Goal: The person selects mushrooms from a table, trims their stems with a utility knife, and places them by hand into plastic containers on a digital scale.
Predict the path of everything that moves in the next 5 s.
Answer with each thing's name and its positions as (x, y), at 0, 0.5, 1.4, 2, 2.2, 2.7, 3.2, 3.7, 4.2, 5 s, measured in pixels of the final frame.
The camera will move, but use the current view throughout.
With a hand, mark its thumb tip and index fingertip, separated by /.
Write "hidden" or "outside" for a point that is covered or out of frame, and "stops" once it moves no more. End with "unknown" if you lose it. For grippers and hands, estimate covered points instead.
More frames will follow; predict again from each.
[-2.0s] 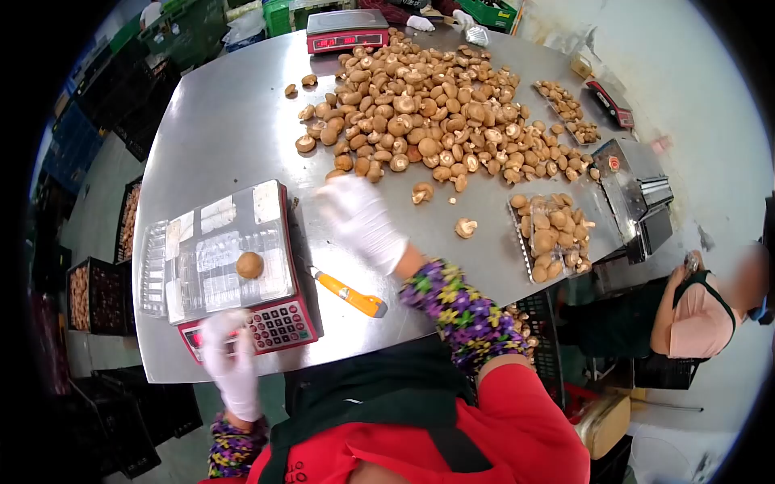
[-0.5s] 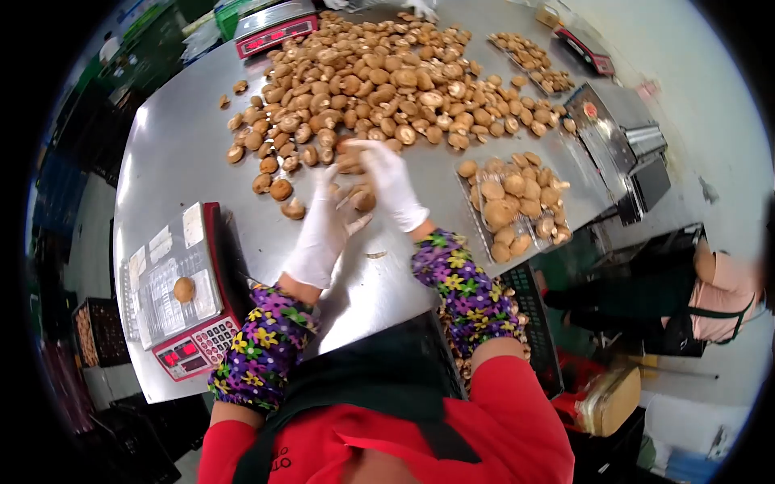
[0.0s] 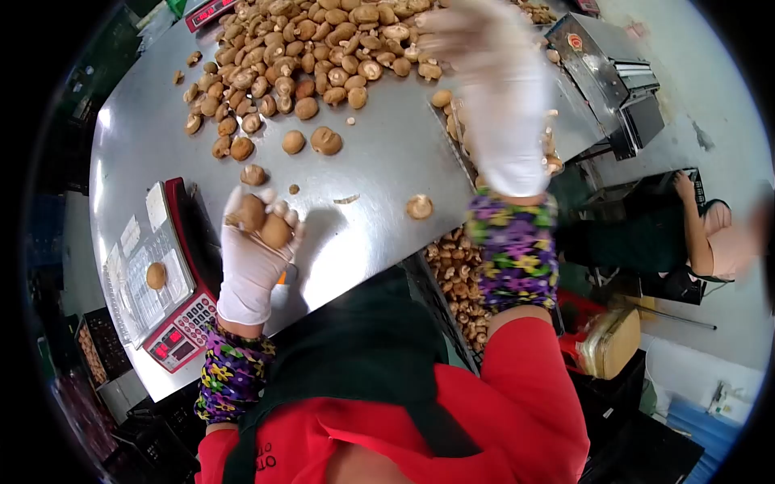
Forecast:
handful of brown mushrooms: (263, 221) (316, 280) (134, 299) (131, 306) (131, 306) (131, 306) (131, 306) (131, 306) (131, 306) hidden
pair of brown mushrooms: (325, 140) (325, 140) (303, 128) (136, 273) (138, 266) stops
small bunch of brown mushrooms: hidden hidden hidden hidden hidden hidden hidden (304, 208) (316, 239) (121, 333)
left hand: (239, 190)/(267, 194) (303, 257)/(320, 248) (134, 295)/(113, 274) (124, 330)/(101, 317) (196, 338)/(181, 314) (317, 200)/(322, 185) (289, 141)/(283, 130) (285, 173)/(308, 175) (296, 209)/(324, 204) (126, 320)/(125, 318)
right hand: (487, 25)/(434, 9) (383, 207)/(382, 186) (292, 147)/(286, 122) (131, 272)/(120, 252) (268, 113)/(265, 98) (310, 111)/(319, 78) (368, 134)/(367, 117) (358, 135)/(360, 120) (314, 150)/(311, 127) (217, 203)/(203, 189)

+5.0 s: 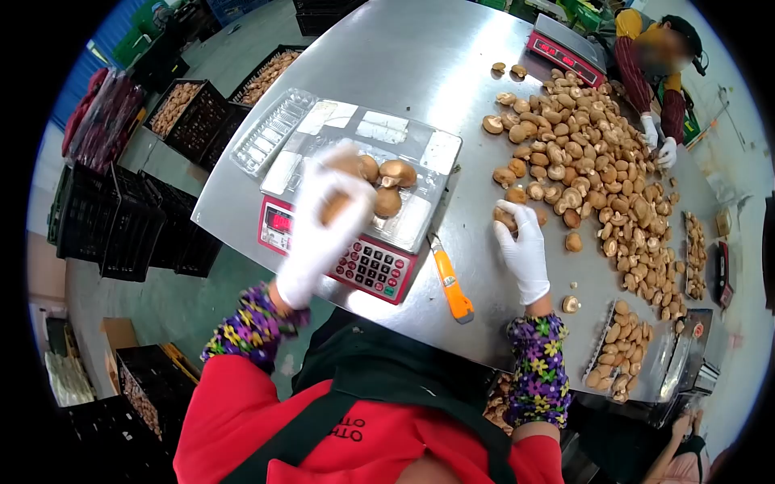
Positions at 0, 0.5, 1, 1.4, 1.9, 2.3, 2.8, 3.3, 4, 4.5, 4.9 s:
small bunch of brown mushrooms: (338, 197) (311, 159) (319, 156) (324, 157) (324, 157) (324, 157) (324, 157) (324, 157) hidden hidden hidden
handful of brown mushrooms: hidden hidden hidden hidden hidden hidden hidden hidden (499, 159) (361, 154) (312, 143)
left hand: (371, 204)/(369, 201) (322, 140)/(322, 114) (310, 164)/(310, 142) (325, 178)/(329, 145) (376, 178)/(385, 150) (533, 330)/(541, 320) (525, 275)/(528, 292) (523, 284)/(526, 296) (413, 221)/(431, 203) (360, 197)/(357, 138) (341, 191)/(322, 136)
right hand: (498, 227)/(500, 205) (418, 205)/(421, 180) (372, 174)/(383, 153) (454, 223)/(471, 186) (524, 427)/(541, 416) (567, 311)/(580, 300) (611, 206)/(633, 185) (607, 194)/(618, 177) (495, 177)/(497, 141) (386, 165)/(365, 134) (334, 142)/(337, 117)

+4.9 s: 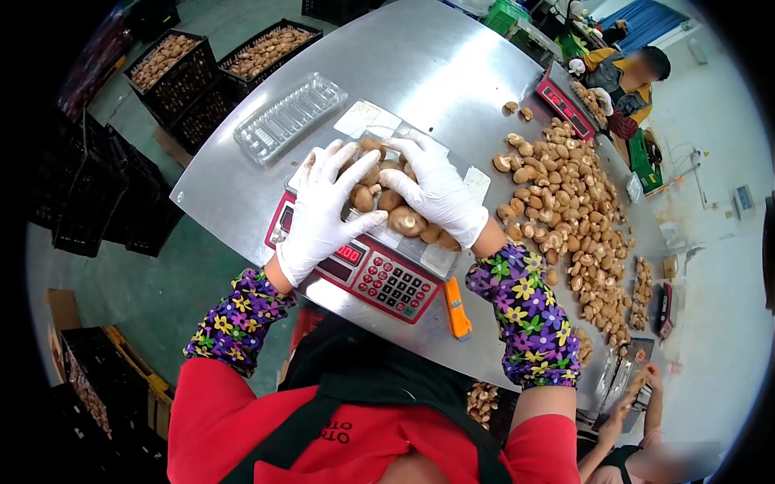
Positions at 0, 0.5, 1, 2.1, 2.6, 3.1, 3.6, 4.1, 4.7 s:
clear plastic tray: (394, 197) (394, 197) (394, 197) (394, 197) (405, 204) (518, 314) (538, 354) (561, 359) (571, 364)
pair of brown mushrooms: (447, 208) (447, 208) (447, 208) (447, 208) (457, 208) (550, 331) (547, 377) hidden hidden
handful of brown mushrooms: (394, 175) (406, 187) (427, 206) (427, 206) (427, 204) (548, 329) (556, 362) (575, 364) hidden
left hand: (383, 219)/(379, 158) (406, 198)/(405, 157) (401, 197)/(410, 158) (348, 266)/(364, 253) (329, 163)/(326, 169) (490, 251)/(483, 251) (542, 308)/(537, 304) (562, 311)/(556, 312) (256, 145)/(246, 139)
right hand: (392, 169)/(394, 139) (405, 151)/(393, 144) (445, 139)/(437, 127) (476, 308)/(475, 296) (461, 259)/(459, 261) (527, 371)/(526, 374) (520, 395)/(519, 399) (541, 393)/(541, 396) (546, 400)/(552, 395)

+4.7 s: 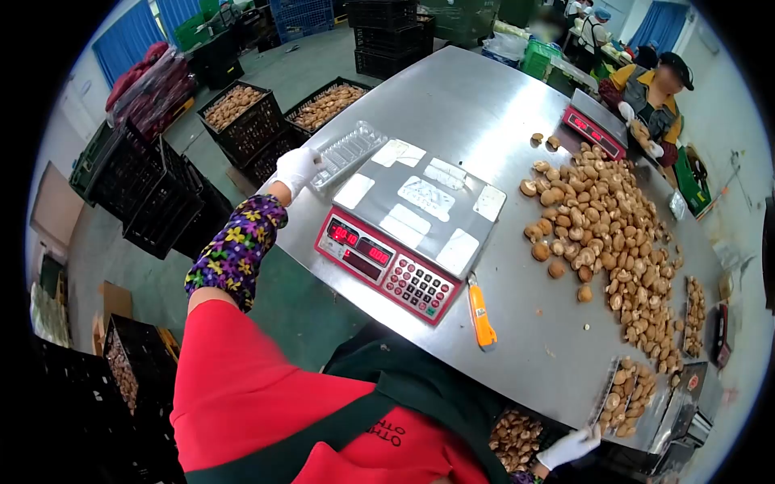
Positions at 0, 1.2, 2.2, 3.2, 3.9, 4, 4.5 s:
clear plastic tray: (344, 156) (352, 147) (426, 214) (436, 226) stops
round brown mushroom: hidden hidden hidden hidden (589, 198) (569, 197) (424, 201)
brown mushroom with stem: hidden hidden hidden (605, 229) (586, 307) (582, 309) (554, 300)
left hand: (326, 166)/(318, 162) (337, 168)/(329, 165) (388, 209)/(401, 200) (590, 203)/(595, 200) (589, 210)/(592, 203) (581, 198)/(584, 191) (432, 207)/(442, 192)
right hand: (588, 430)/(594, 425) (543, 378)/(545, 373) (545, 376)/(547, 370) (606, 230)/(607, 226) (600, 306)/(587, 297) (597, 310)/(584, 300) (573, 300)/(559, 289)

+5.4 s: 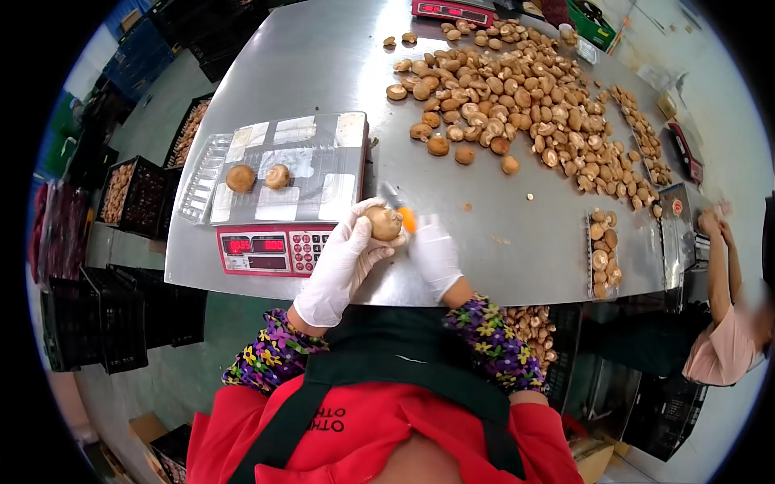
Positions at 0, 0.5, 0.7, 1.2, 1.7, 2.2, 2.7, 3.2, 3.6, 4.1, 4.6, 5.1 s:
orange utility knife: (407, 219) (438, 244) (446, 245) (477, 232) (486, 233) stops
brown mushroom with stem: (383, 223) (403, 221) (404, 225) (429, 141) hidden hidden hidden hidden hidden hidden hidden hidden
bunch of tan mushrooms: hidden hidden hidden hidden hidden (492, 128) (504, 121) (427, 98) (290, 163) (313, 156) stops
left hand: (366, 216)/(379, 205) (410, 231)/(399, 210) (413, 233)/(401, 212) (449, 106)/(444, 127) (478, 115)/(472, 114) (487, 86)/(481, 71) (468, 43)/(464, 49) (265, 150)/(267, 134) (274, 167)/(270, 135) (243, 158)/(238, 129) (230, 142)/(233, 123) (219, 154)/(224, 139)
right hand: (414, 239)/(421, 214) (436, 248)/(443, 239) (446, 248)/(454, 242) (475, 237)/(485, 231) (506, 136)/(512, 139) (497, 129)/(504, 130) (504, 120)/(512, 120) (426, 105)/(425, 89) (290, 167)/(292, 145) (392, 90)/(397, 78) (397, 100)/(397, 83) (393, 85)/(397, 71)

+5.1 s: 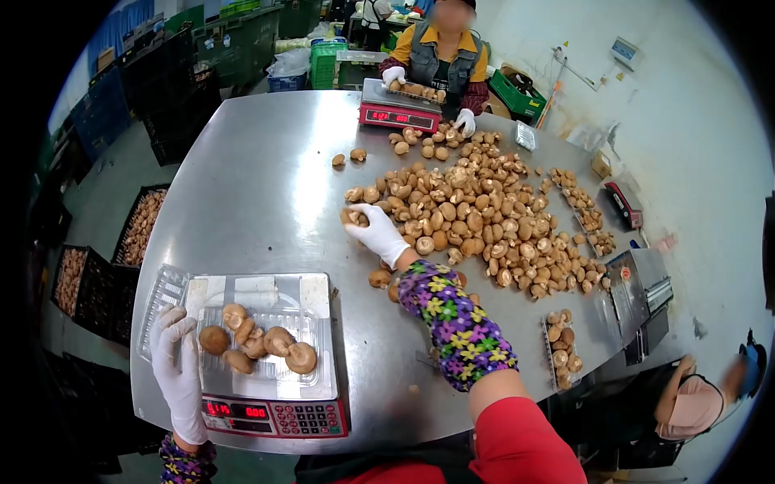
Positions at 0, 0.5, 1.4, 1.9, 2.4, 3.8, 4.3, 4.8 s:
handful of large mushrooms: (355, 218) (410, 314) (407, 338) (308, 305) (310, 311) stops
left hand: (191, 343)/(192, 326) (369, 379)/(366, 357) (220, 352)/(194, 331) (248, 335)/(240, 308) (210, 306)/(199, 291) (188, 360)/(178, 343) (258, 348)/(236, 311) (347, 450)/(346, 433)
right hand: (348, 231)/(351, 212) (450, 296)/(401, 291) (418, 325)/(391, 321) (310, 307)/(307, 293) (307, 313)/(298, 285) (410, 235)/(417, 233) (274, 312)/(270, 295) (420, 387)/(420, 377)

